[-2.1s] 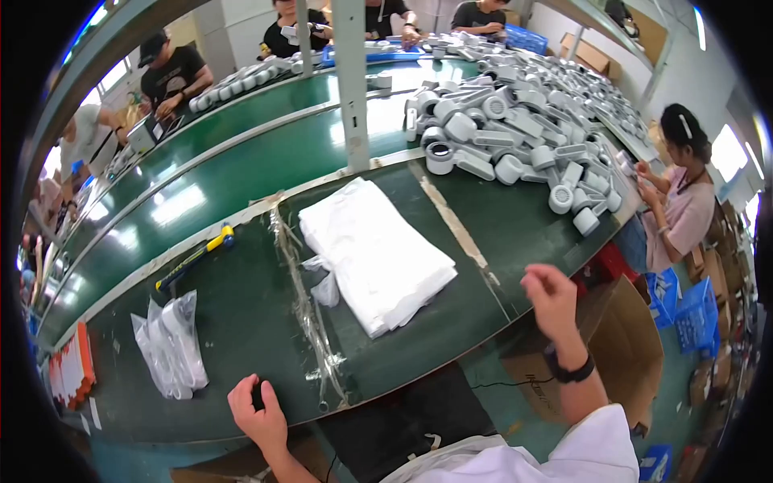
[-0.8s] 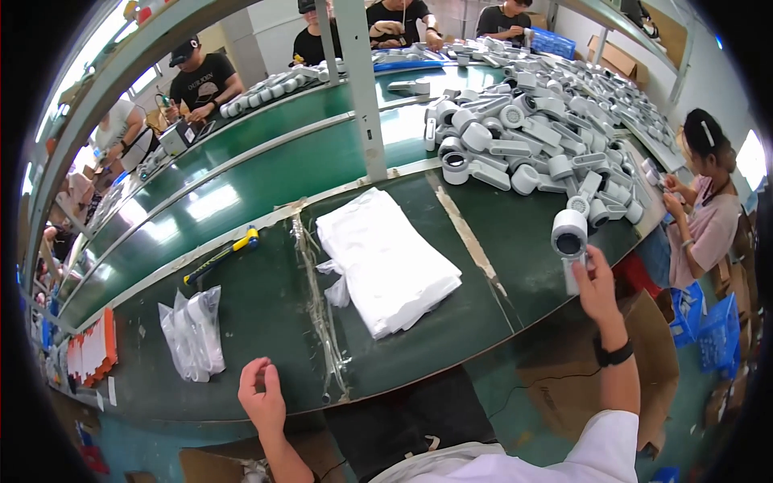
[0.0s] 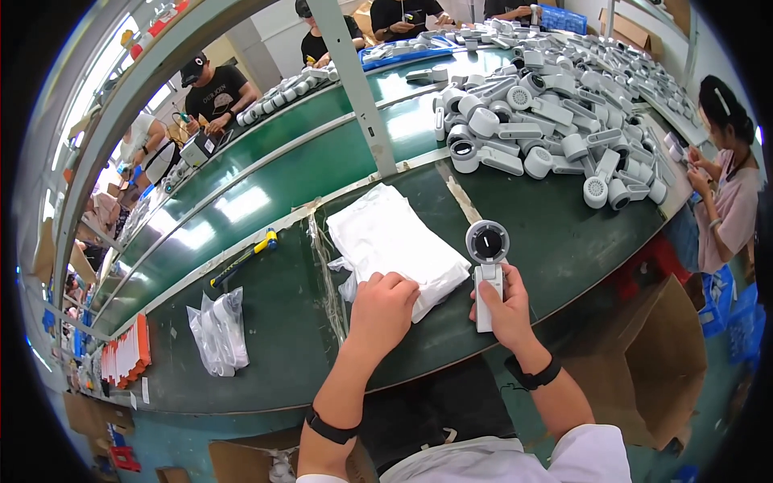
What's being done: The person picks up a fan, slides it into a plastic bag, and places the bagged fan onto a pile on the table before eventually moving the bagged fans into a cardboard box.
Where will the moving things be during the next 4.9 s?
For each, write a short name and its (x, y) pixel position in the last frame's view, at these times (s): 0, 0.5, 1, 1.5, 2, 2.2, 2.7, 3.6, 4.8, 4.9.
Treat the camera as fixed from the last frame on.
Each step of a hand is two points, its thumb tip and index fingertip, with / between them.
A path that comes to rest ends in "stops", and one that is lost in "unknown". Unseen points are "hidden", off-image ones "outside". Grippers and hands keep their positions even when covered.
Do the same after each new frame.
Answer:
white handheld fan: (488, 263) (485, 265) (484, 265) (483, 265) (444, 326) (492, 300) (496, 277) (457, 335) (423, 310) (422, 309)
clear plastic bag: hidden hidden hidden (401, 269) (404, 279) (437, 300) (441, 312) (434, 321) (429, 310) (428, 310)
left hand: (415, 295)/(413, 290) (409, 290)/(409, 279) (396, 275)/(390, 267) (399, 275)/(398, 272) (405, 289)/(407, 284) (424, 306)/(423, 301) (416, 310)/(418, 305) (420, 330)/(421, 320) (430, 361)/(396, 322) (428, 355)/(401, 320)

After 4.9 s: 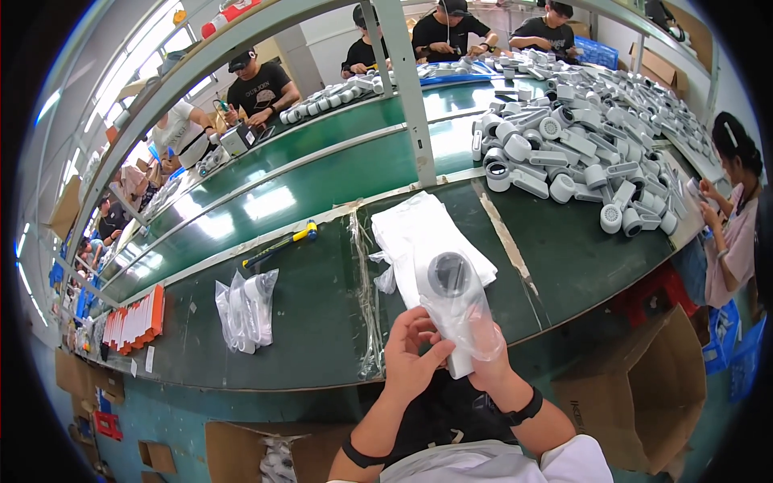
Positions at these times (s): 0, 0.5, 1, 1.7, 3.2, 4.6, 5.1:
white handheld fan: (453, 302) (446, 307) (437, 308) (370, 327) (362, 323) (360, 318) (323, 332)
clear plastic bag: (458, 304) (435, 290) (432, 305) (381, 322) (357, 318) (355, 315) (315, 330)
left hand: (453, 346)/(431, 312) (412, 318)/(407, 312) (403, 355)/(407, 340) (365, 316)/(380, 301) (346, 316)/(367, 301) (354, 319)/(356, 304) (316, 327)/(319, 313)
right hand: (477, 310)/(444, 312) (466, 308)/(439, 323) (464, 308)/(440, 315) (443, 332)/(444, 332) (408, 332)/(404, 327) (385, 352)/(391, 345) (400, 374)/(405, 370)

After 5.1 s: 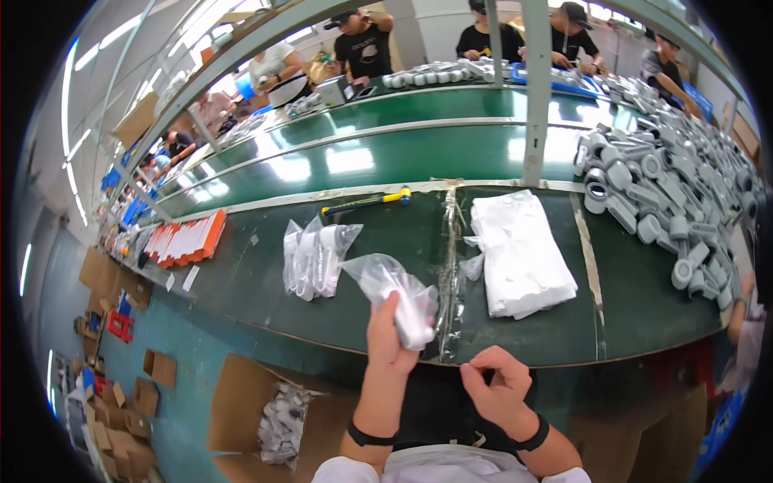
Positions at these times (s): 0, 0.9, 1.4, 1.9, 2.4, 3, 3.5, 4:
white handheld fan: (396, 298) (278, 257) stops
clear plastic bag: (393, 295) (277, 254) stops
white handheld fan: hidden hidden (680, 321) (656, 309) (653, 315) (486, 383) (577, 324) (588, 305)
left hand: (393, 291)/(398, 279) (280, 261)/(267, 259) (275, 292)/(265, 282) (275, 291)/(269, 284) (272, 293)/(267, 286) (469, 410)/(486, 335) (521, 333)/(518, 280) (528, 299)/(527, 291)
right hand: (466, 363)/(473, 360) (477, 345)/(481, 344) (686, 329)/(703, 335) (662, 313)/(673, 308) (656, 339)/(661, 322) (499, 412)/(496, 385) (567, 344)/(567, 323) (574, 324)/(582, 308)

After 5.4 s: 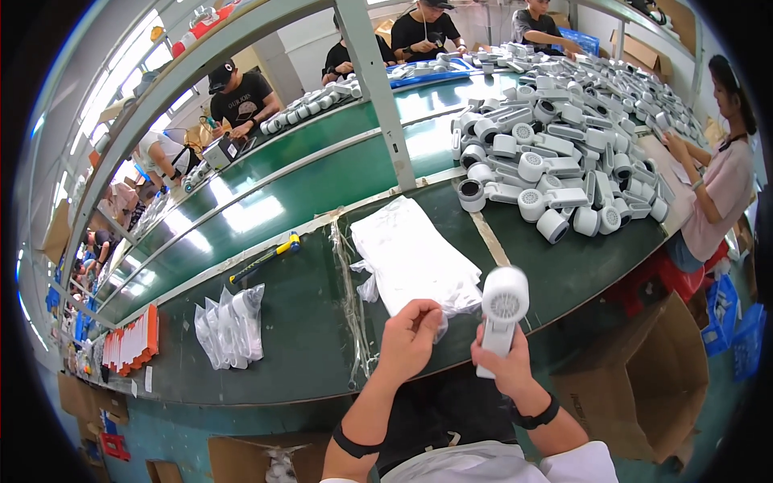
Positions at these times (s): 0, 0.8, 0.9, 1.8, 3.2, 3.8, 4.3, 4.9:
white handheld fan: (501, 314) (508, 298) (508, 303) (472, 336) (385, 343) (188, 366) (200, 351) (198, 352)
clear plastic bag: (452, 304) (447, 312) (449, 314) (456, 317) (399, 342) (192, 369) (202, 353) (200, 355)
left hand: (439, 313)/(439, 311) (435, 311)/(440, 306) (430, 306)/(436, 301) (446, 318)/(449, 310) (388, 340)/(399, 328) (205, 376)/(192, 377) (211, 346)/(194, 346) (254, 348)/(228, 341)
right hand: (472, 355)/(482, 323) (476, 319)/(492, 307) (481, 326)/(495, 313) (484, 360)/(483, 321) (441, 344)/(442, 339) (432, 348)/(434, 348) stops

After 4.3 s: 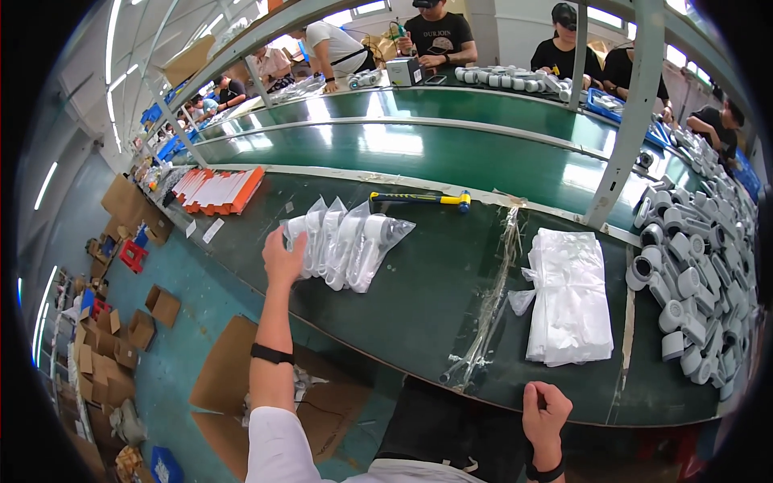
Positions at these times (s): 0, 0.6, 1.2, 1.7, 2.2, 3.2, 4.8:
left hand: (310, 241)/(290, 230) (358, 271)/(331, 246) (345, 272)/(335, 252) (353, 278)/(331, 249) (355, 277)/(333, 253) (357, 275)/(334, 259) (352, 274)/(324, 256)

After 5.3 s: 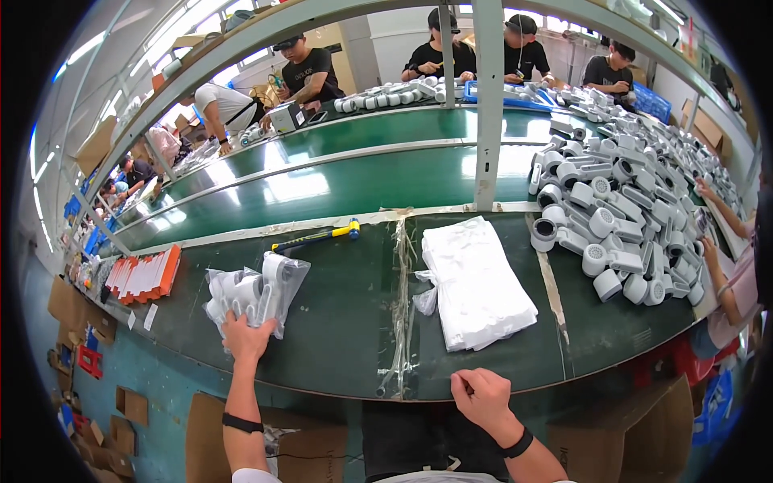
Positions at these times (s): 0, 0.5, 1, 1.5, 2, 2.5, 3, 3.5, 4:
bunch of bagged fans: (249, 297) (256, 303) (255, 304) (255, 307) (260, 302) (260, 302) stops
bagged white fan: (279, 289) (290, 299) (292, 303) (292, 308) (297, 303) (299, 301) (304, 298) (308, 307) (307, 314)
left hand: (274, 324)/(244, 318) (276, 333)/(249, 323) (278, 338)/(253, 324) (275, 343)/(252, 326) (281, 340)/(256, 321) (284, 339)/(258, 322) (285, 336)/(261, 324) (284, 349)/(260, 324) (279, 363)/(258, 326)

